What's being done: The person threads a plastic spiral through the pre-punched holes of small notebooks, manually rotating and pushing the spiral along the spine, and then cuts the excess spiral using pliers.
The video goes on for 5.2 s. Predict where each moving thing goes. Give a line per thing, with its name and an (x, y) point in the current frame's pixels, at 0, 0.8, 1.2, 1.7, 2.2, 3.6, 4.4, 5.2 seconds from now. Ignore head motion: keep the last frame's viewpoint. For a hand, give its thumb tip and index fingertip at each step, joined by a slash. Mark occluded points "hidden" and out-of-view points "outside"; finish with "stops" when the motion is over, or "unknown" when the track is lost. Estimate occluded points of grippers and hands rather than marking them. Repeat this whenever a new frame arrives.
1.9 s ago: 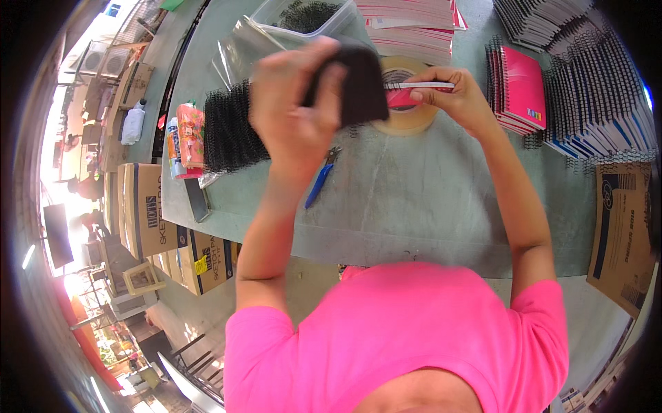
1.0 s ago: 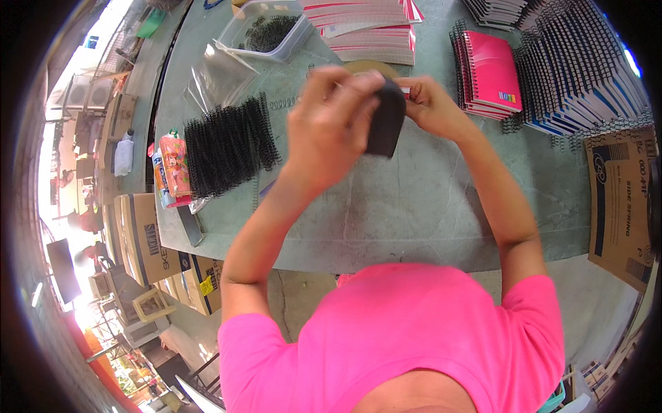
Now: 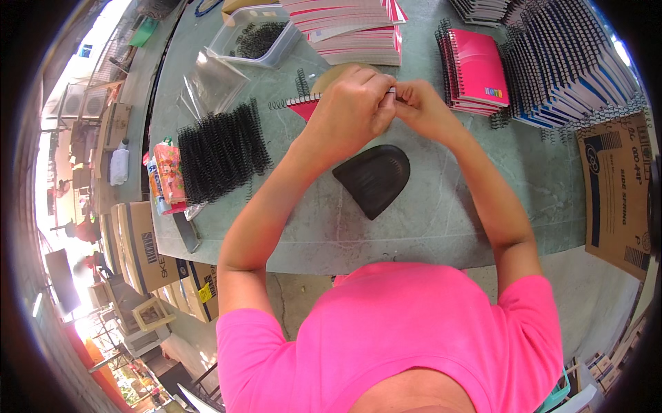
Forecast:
black rubber pad: (373, 180) (373, 180) (373, 180) (373, 180) (373, 180) (373, 180) (373, 180) (322, 128)
small pink notebook: (336, 107) (460, 22) (478, 70) (482, 66) stops
small pink notebook: hidden outside outside outside outside (347, 95) (351, 92) (356, 97)
black plastic spiral coil: (331, 96) (453, 18) (501, 81) (500, 78) hidden hidden hidden hidden
black plastic spiral coil: (302, 85) (302, 85) (302, 85) (302, 85) (302, 85) (285, 103) (268, 121) (289, 98)
left hand: (389, 98)/(391, 84) (436, 50)/(434, 24) (483, 73)/(451, 37) outside (355, 13)/outside (308, 106)/(310, 111) (345, 137)/(338, 123) (317, 122)/(321, 100)
right hand: (379, 103)/(378, 106) (510, 54)/(493, 39) (498, 81)/(500, 65) (501, 76)/(502, 60) (478, 37)/(490, 7) (337, 89)/(321, 85) (320, 94)/(314, 78) (370, 92)/(363, 82)

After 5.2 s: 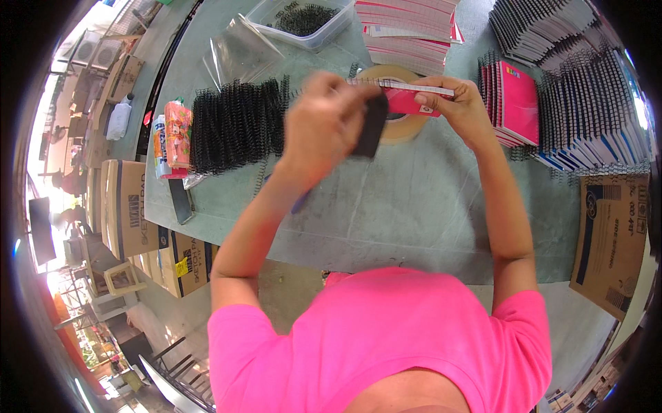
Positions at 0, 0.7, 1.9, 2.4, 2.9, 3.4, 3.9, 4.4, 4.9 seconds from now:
black rubber pad: (367, 122) (378, 82) (395, 179) stops
small pink notebook: (398, 100) (418, 105) (395, 104) (389, 103) (527, 98) (520, 103) stops
small pink notebook: outside outside outside outside outside outside (473, 89) (396, 90) (387, 95)
black plastic spiral coil: (350, 83) (430, 90) (389, 95) (392, 90) (509, 96) (502, 100) stops
black plastic spiral coil: hidden hidden hidden hidden hidden hidden (346, 117) (334, 80) (336, 93)
left hand: (362, 115)/(374, 94) (392, 92)/(404, 72) (430, 106)/(428, 93) (438, 109)/(448, 97) (450, 106)/(459, 86) outside (375, 59)/(379, 59) (332, 87)/(334, 68) (341, 95)/(337, 92)
right hand: (416, 99)/(409, 88) (419, 109)/(408, 91) (418, 115)/(408, 106) (424, 116)/(422, 116) (502, 124)/(515, 99) (495, 122)/(507, 103) (476, 78)/(470, 69) (383, 86)/(384, 77) (372, 84)/(364, 75)

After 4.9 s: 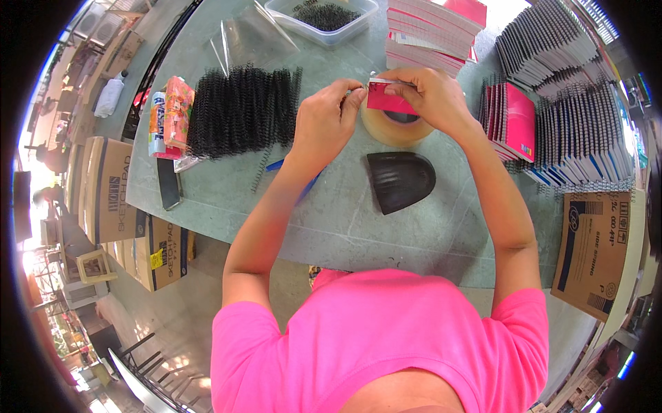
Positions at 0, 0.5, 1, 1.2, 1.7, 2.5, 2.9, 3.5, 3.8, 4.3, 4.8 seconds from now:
black rubber pad: (399, 181) (399, 181) (399, 181) (399, 181) (399, 181) (340, 70) (379, 110) (402, 161) (395, 182) stops
small pink notebook: (405, 99) (404, 99) (405, 102) (400, 103) (421, 96) (418, 106) stops
black plastic spiral coil: (357, 90) (358, 89) (350, 94) (344, 95) (348, 86) (389, 79) (391, 83) (349, 98) (360, 93) stops
left hand: (363, 92)/(357, 89) (357, 84)/(355, 103) (366, 90)/(360, 85) (372, 91)/(361, 82) (360, 94)/(357, 81) (331, 62)/(324, 44) (370, 101)/(379, 84) (404, 133)/(411, 115) (386, 103)/(384, 89) stops
right hand: (390, 87)/(383, 78) (390, 92)/(380, 84) (396, 96)/(383, 87) (392, 98)/(381, 92) (376, 92)/(377, 79) (427, 104)/(424, 92) (426, 108)/(423, 95) (423, 112)/(418, 94) stops

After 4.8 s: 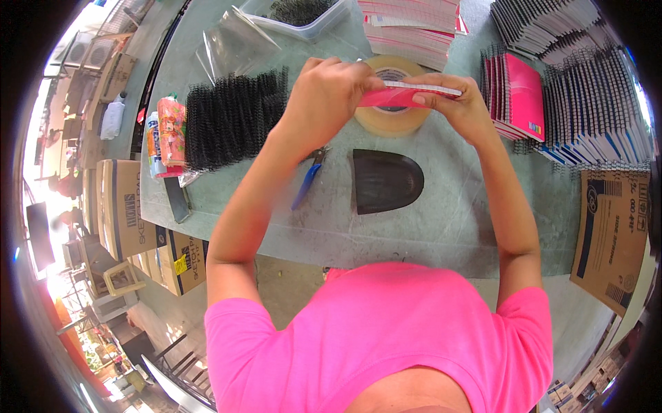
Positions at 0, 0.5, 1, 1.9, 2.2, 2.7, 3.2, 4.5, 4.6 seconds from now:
black rubber pad: (386, 181) (386, 127) (376, 125) (384, 95) (401, 131) (412, 135) (415, 161) (400, 179) (400, 179)
small pink notebook: (402, 97) (413, 97) (408, 99) (420, 103) (418, 99) (403, 90) (408, 95) (410, 100) (410, 100)
black plastic spiral coil: (336, 88) (340, 81) (336, 78) (371, 69) (360, 72) (374, 73) (389, 80) (396, 87) (395, 88)
left hand: (371, 91)/(368, 79) (368, 127)/(375, 98) (355, 103)/(360, 85) (383, 82)/(390, 64) (396, 107)/(408, 90) (407, 111)/(419, 94) (421, 141)/(431, 122) (440, 97)/(428, 86) (437, 100)/(426, 90)
right hand: (415, 99)/(404, 82) (412, 90)/(404, 82) (415, 86)/(409, 81) (415, 101)/(416, 87) (424, 111)/(415, 90) (421, 106)/(411, 85) (424, 107)/(412, 84) (443, 111)/(442, 98) (443, 112)/(442, 98)

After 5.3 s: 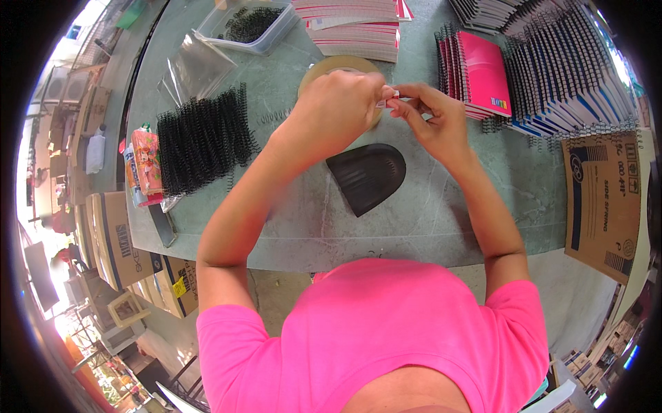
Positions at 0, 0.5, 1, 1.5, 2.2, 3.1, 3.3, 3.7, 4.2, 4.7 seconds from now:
small pink notebook: (352, 106) (341, 99) (330, 102) (379, 115) (491, 70) (478, 66) stops
small pink notebook: hidden hidden hidden hidden outside outside (467, 28) (345, 79) (333, 80) (343, 77)
black plastic spiral coil: (329, 105) (325, 81) (321, 86) (375, 87) (516, 87) (509, 71) hidden hidden hidden hidden
black plastic spiral coil: hidden hidden hidden hidden hidden hidden hidden (252, 108) (250, 111) (277, 91)
left hand: (382, 106)/(374, 94) (381, 93)/(381, 81) (388, 98)/(392, 87) (376, 94)/(377, 52) (488, 99)/(487, 67) outside (377, 45)/(397, 19) (250, 88)/(241, 91) (238, 68)/(233, 73) (286, 88)/(283, 79)
right hand: (394, 105)/(393, 89) (394, 100)/(394, 88) (389, 103)/(392, 91) (419, 106)/(408, 96) (501, 96)/(508, 81) (474, 81)/(477, 50) (458, 47)/(460, 24) (358, 77)/(353, 66) (325, 75)/(323, 59) (315, 86)/(324, 72)

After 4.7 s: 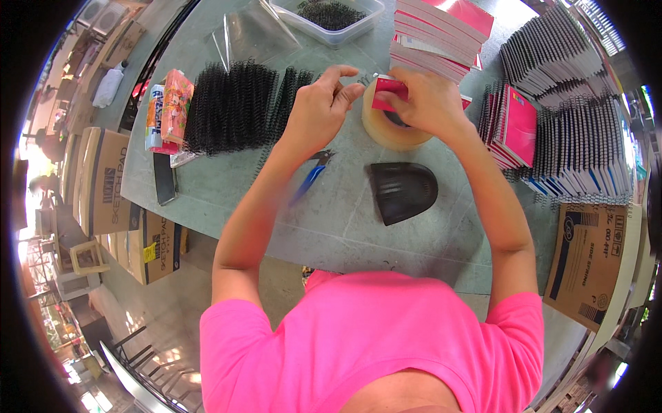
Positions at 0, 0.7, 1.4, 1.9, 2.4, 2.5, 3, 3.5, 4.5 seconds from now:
black rubber pad: (402, 191) (402, 191) (413, 208) (387, 111) (404, 97) (409, 138) (443, 115) (414, 191) (414, 191)
small pink notebook: (412, 97) (412, 101) (413, 100) (416, 107) (417, 108) (417, 104) (446, 119) (421, 102) (474, 135)
black plastic spiral coil: (350, 86) (344, 87) (354, 78) (372, 84) (426, 93) (385, 81) (398, 87) (411, 92) (473, 118)
left hand: (362, 86)/(356, 77) (363, 90)/(353, 82) (416, 190)/(426, 167) (383, 109)/(401, 95) (392, 80)/(404, 61) (402, 110)/(415, 97) (427, 102)/(443, 89) (446, 123)/(459, 107) (473, 123)/(491, 100)
right hand: (385, 95)/(394, 85) (391, 91)/(387, 81) (404, 89)/(403, 72) (428, 108)/(422, 97) (426, 114)/(423, 99) (424, 116)/(420, 99) (425, 119)/(417, 99) (426, 120)/(420, 101) (499, 141)/(497, 118)

